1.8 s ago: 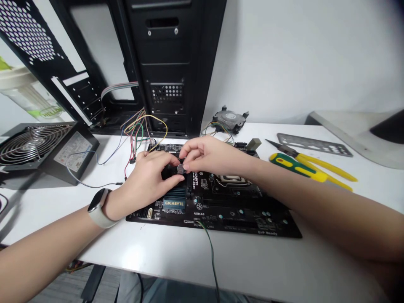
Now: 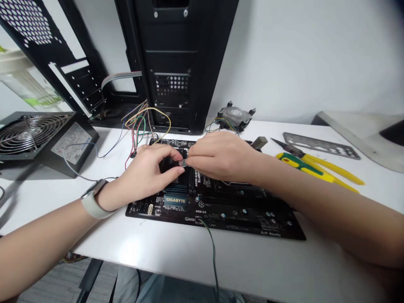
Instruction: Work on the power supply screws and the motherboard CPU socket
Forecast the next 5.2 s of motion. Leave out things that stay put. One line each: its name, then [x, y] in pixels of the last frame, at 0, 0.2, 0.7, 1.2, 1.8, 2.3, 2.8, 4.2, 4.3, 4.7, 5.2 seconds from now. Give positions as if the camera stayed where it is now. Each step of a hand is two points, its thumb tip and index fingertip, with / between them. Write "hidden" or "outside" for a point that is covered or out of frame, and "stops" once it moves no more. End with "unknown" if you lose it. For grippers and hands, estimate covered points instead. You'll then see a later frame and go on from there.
left hand: [181, 165]/[180, 164] [170, 165]/[176, 163] [172, 168]/[176, 167] [180, 170]/[180, 166] [181, 170]/[177, 167] [180, 170]/[178, 168] [180, 172]/[178, 167] [172, 169]/[176, 173] [172, 169]/[176, 172] [170, 171]/[172, 174] [170, 172]/[170, 174]
right hand: [190, 158]/[194, 165] [187, 162]/[191, 167] [182, 169]/[190, 170] [184, 166]/[192, 170] [194, 165]/[182, 169] [197, 166]/[181, 175] [195, 167]/[177, 171] [194, 169]/[178, 173] [194, 169]/[178, 173] [194, 170]/[184, 176] [193, 170]/[188, 176]

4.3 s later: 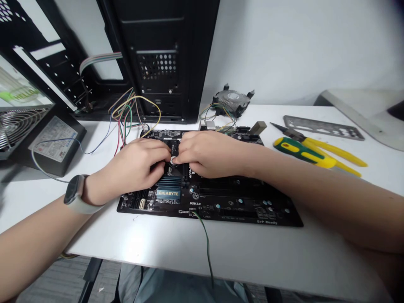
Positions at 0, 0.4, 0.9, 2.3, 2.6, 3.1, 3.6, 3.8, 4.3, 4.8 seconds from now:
left hand: [163, 162]/[169, 165] [162, 164]/[165, 167] [161, 165]/[163, 168] [160, 163]/[168, 163] [163, 162]/[165, 164] [172, 163]/[171, 160] [173, 161]/[174, 158] [173, 162]/[175, 158] [171, 160]/[175, 157] [139, 125]/[144, 133]
right hand: [187, 161]/[172, 166] [188, 162]/[178, 168] [186, 161]/[181, 168] [191, 158]/[177, 168] [190, 161]/[181, 167] [193, 156]/[175, 161] [194, 158]/[178, 160] [194, 158]/[178, 160] [194, 158]/[179, 160] [196, 141]/[189, 150]

